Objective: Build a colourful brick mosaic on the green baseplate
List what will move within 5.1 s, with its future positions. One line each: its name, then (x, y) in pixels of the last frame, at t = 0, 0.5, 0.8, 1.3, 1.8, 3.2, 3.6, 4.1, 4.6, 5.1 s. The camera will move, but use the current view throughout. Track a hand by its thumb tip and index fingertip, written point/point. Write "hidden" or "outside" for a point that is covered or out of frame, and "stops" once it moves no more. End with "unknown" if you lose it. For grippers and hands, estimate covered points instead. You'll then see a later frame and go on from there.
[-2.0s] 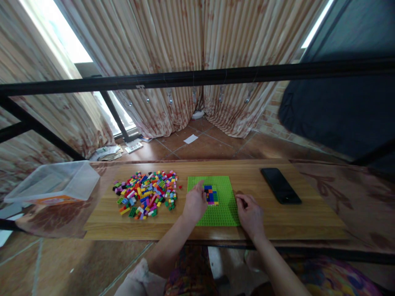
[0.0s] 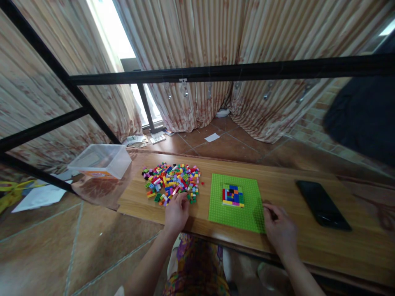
small dark green brick: hidden hidden (201, 196) (228, 194) stops
left hand: (185, 202)/(188, 195) (187, 199)/(189, 196) (200, 200)/(203, 196) (226, 197)/(232, 194) (227, 195)/(233, 196) (202, 200)/(208, 197) (190, 203)/(195, 200) (194, 204)/(196, 198) (193, 194)/(193, 190) (194, 189)/(196, 185)

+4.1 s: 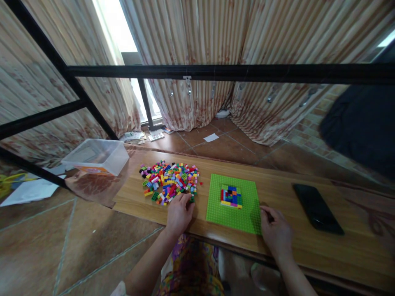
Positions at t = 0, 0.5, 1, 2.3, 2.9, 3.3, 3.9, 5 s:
small light blue brick: hidden hidden (193, 186) (226, 199) stops
left hand: (192, 204)/(193, 198) (191, 194)/(191, 189) (192, 189)/(195, 185) (227, 201)/(232, 202) (224, 201)/(234, 199) (225, 201)/(230, 197) (231, 200)/(227, 201) (224, 199)/(228, 193)

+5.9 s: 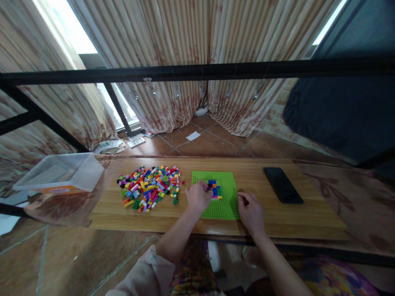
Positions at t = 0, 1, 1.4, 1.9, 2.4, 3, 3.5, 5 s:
teal green brick: hidden (134, 206) (133, 208) (131, 204) (189, 193) (198, 192) (204, 186) (205, 189)
left hand: (209, 192)/(208, 188) (148, 214)/(149, 210) (132, 216)/(132, 206) (132, 207)/(132, 200) (187, 195)/(189, 194) (195, 192)/(199, 191) (203, 188)/(205, 185) (201, 190)/(206, 186)
right hand: (240, 197)/(237, 195) (228, 205)/(228, 197) (228, 208)/(228, 200) (227, 205)/(227, 198) (228, 203)/(227, 198) stops

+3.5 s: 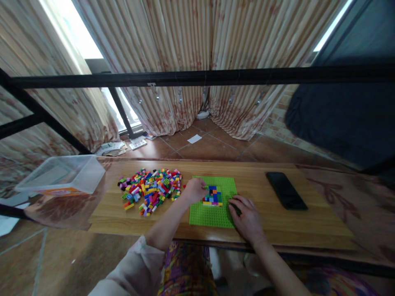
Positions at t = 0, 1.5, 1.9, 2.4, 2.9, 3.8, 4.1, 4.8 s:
left hand: (205, 192)/(206, 189) (203, 194)/(208, 190) (204, 194)/(209, 194) (207, 196)/(207, 193) (207, 196)/(204, 193) (198, 190)/(198, 195) (155, 221)/(156, 221) (154, 213)/(155, 211)

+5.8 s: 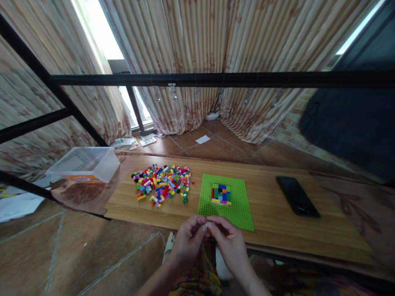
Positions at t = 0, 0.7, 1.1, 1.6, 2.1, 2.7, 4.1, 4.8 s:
white brick: (206, 223) (211, 225) (209, 221) (184, 219) (176, 217) (195, 223) (204, 234) (224, 211)
tiny green brick: hidden (212, 222) (212, 218) (206, 210) (189, 204) stops
small pale pink brick: hidden hidden hidden hidden hidden hidden (201, 235) (197, 227)
left hand: (208, 227)/(208, 227) (214, 227)/(212, 227) (212, 223)/(211, 223) (188, 219)/(188, 222) (179, 217)/(179, 217) (197, 225)/(196, 228) (205, 240)/(207, 239) (200, 229)/(198, 230)
right hand: (210, 224)/(206, 221) (214, 223)/(212, 223) (215, 219)/(212, 219) (204, 212)/(201, 212) (190, 207)/(187, 206) (196, 224)/(195, 225) (207, 239)/(205, 233) (224, 214)/(222, 212)

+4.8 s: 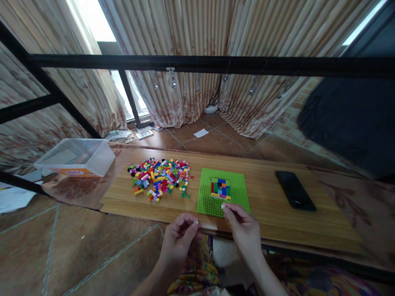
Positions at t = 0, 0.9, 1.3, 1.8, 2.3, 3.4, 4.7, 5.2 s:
white brick: (223, 206) (216, 182) (217, 181) (215, 179) (215, 181) (216, 181) hidden hidden
small pale pink brick: (196, 222) (192, 221) (192, 222) (188, 217) (189, 220) (188, 221) (211, 183) (211, 182)
left hand: (200, 224)/(197, 225) (193, 224)/(194, 221) (193, 224)/(194, 222) (191, 217)/(191, 217) (192, 221)/(192, 222) (192, 223)/(191, 222) (211, 184)/(213, 185) (210, 184)/(212, 184)
right hand: (224, 209)/(221, 207) (218, 182)/(216, 185) (218, 182)/(216, 184) (216, 178)/(217, 179) (215, 181)/(214, 180) (220, 184)/(215, 186) (226, 186)/(214, 183) (215, 181)/(215, 183)

